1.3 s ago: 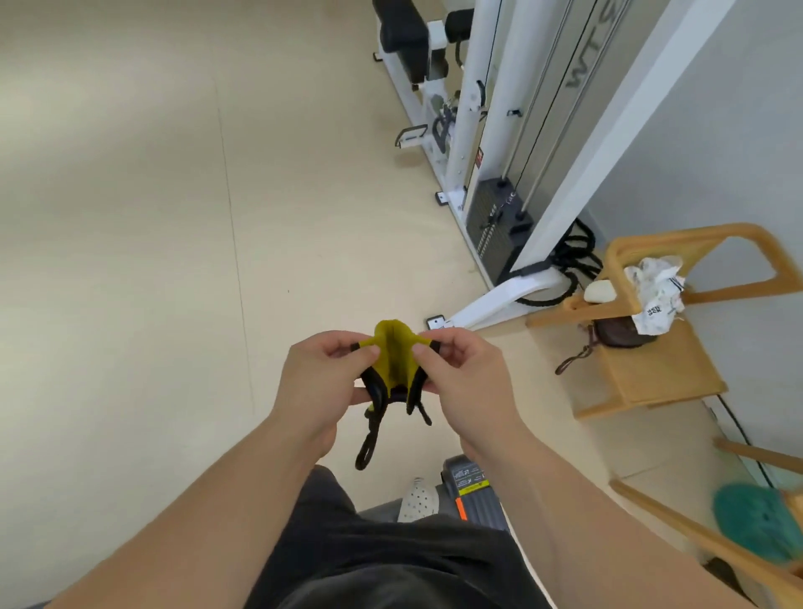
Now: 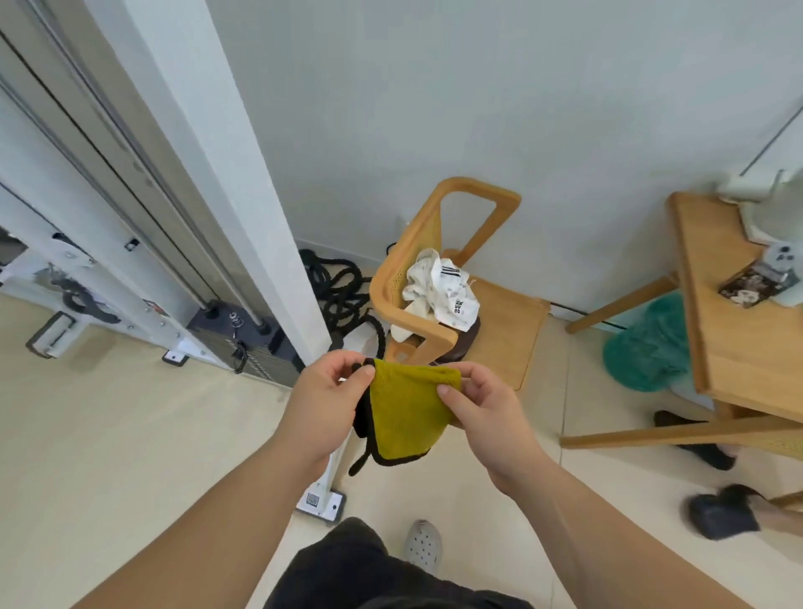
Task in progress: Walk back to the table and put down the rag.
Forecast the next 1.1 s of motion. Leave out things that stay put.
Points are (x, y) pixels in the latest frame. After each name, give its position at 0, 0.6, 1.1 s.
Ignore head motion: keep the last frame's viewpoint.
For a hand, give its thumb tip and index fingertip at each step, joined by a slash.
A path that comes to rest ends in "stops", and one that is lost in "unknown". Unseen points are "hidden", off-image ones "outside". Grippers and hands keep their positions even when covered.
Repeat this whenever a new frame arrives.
yellow rag with black trim: (404, 409) (562, 296) (720, 332)
left hand: (364, 366)/(375, 366) (543, 253)/(551, 254) (697, 287)/(702, 290)
right hand: (441, 383)/(435, 371) (600, 288)/(604, 275) (758, 330)/(759, 317)

